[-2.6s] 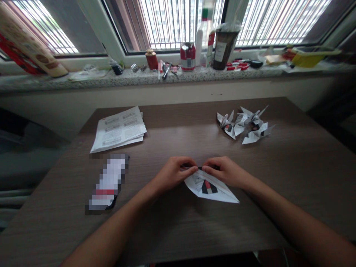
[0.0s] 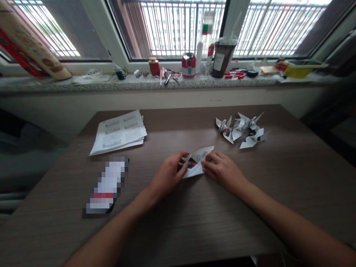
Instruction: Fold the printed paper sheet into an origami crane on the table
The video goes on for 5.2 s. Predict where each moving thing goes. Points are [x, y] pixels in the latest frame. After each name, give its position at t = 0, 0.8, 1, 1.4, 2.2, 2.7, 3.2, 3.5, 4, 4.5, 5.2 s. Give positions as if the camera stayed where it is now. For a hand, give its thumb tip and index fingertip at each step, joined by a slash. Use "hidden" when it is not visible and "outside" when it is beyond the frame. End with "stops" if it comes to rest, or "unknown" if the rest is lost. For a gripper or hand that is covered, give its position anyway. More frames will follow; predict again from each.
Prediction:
folded printed origami paper: [196, 162] [192, 167] [192, 169] [191, 170] [193, 170] [193, 170] [198, 167] [199, 166] [199, 166] [198, 167] [195, 174]
left hand: [188, 164]/[191, 157] [185, 165]/[189, 165] [185, 166]/[188, 165] [183, 166]/[188, 163] [184, 166]/[189, 164] [185, 165]/[192, 162] [189, 164]/[195, 161] [192, 167]/[197, 163] [189, 166]/[196, 163] [192, 168]/[195, 158] [195, 163]/[194, 168]
right hand: [204, 168]/[202, 165] [200, 171]/[200, 171] [199, 162]/[198, 157] [195, 158]/[197, 152] [198, 160]/[198, 160] [199, 164]/[199, 158] [207, 163]/[203, 158] [208, 163]/[203, 157] [208, 163]/[203, 159] [207, 166]/[203, 160] [204, 171]/[199, 165]

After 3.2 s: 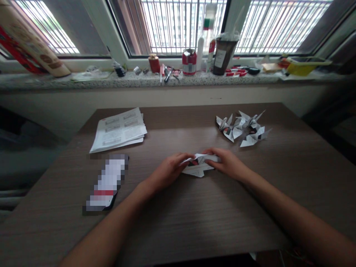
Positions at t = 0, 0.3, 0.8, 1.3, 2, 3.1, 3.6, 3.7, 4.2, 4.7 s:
folded printed origami paper: [198, 165] [199, 164] [199, 164] [198, 165] [195, 172] [200, 181] [201, 183] [201, 183] [201, 185] [201, 187]
left hand: [189, 163]/[195, 159] [192, 165]/[197, 161] [189, 164]/[196, 161] [192, 166]/[195, 156] [195, 161]/[194, 166] [201, 168]/[200, 171] [201, 170]/[199, 173] stops
right hand: [207, 161]/[203, 157] [208, 161]/[203, 155] [208, 161]/[203, 158] [207, 164]/[203, 158] [204, 169]/[199, 163] [205, 158]/[206, 162] [209, 153]/[205, 161] [209, 154]/[205, 161] [210, 152]/[205, 158] [208, 154]/[203, 160]

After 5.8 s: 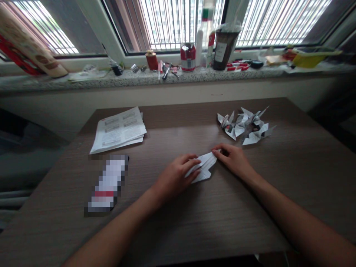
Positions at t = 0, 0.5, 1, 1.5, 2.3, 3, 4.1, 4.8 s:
left hand: [198, 171]/[202, 164] [201, 181]/[208, 172] [200, 181]/[206, 172] [200, 187]/[206, 173] stops
right hand: [213, 151]/[212, 152] [214, 152]/[211, 147] [203, 178]/[196, 157] [204, 182]/[197, 158] [220, 169]/[216, 148] [214, 174]/[210, 150] [203, 178]/[198, 157] [212, 171]/[209, 150]

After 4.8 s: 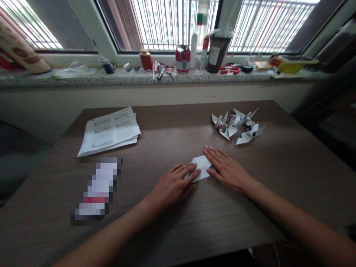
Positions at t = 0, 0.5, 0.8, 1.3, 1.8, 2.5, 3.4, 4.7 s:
left hand: [195, 185]/[202, 173] [196, 185]/[202, 172] [195, 185]/[202, 173] [197, 184]/[201, 170] [191, 176]/[197, 168] [194, 183]/[201, 171] [194, 184]/[197, 170] [198, 191]/[202, 172]
right hand: [207, 171]/[205, 150] [215, 164]/[215, 145] [219, 159]/[218, 143] [219, 165]/[212, 151] [211, 175]/[202, 163] [211, 174]/[201, 163] [212, 173]/[203, 164] [209, 180]/[199, 163]

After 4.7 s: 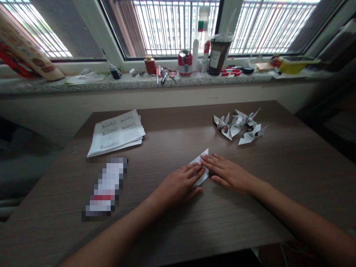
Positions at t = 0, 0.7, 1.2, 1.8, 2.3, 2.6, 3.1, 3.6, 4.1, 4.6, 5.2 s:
folded printed origami paper: [200, 168] [200, 169] [200, 168] [200, 169] [200, 168] [200, 167] [198, 165] [195, 161] stops
left hand: [201, 191]/[205, 172] [201, 191]/[206, 172] [201, 191]/[204, 172] [198, 184]/[205, 172] [197, 185]/[205, 175] [197, 184]/[204, 175] [199, 187]/[201, 176] [191, 175]/[194, 169] [190, 173]/[196, 165] stops
right hand: [211, 180]/[202, 163] [212, 162]/[204, 147] [214, 180]/[203, 161] [210, 163]/[203, 147] [206, 176]/[195, 161] [210, 158]/[203, 144] [212, 157]/[204, 145] [212, 161]/[204, 158] [214, 158]/[211, 157] [216, 156]/[212, 157] [216, 156]/[212, 157]

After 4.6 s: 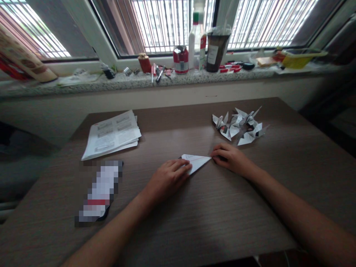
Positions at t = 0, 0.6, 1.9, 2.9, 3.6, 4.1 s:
right hand: [215, 158]/[211, 159] [215, 158]/[211, 159] [199, 173]/[195, 169] [198, 170]/[195, 170] [196, 166]/[195, 166] [196, 167]/[194, 167]

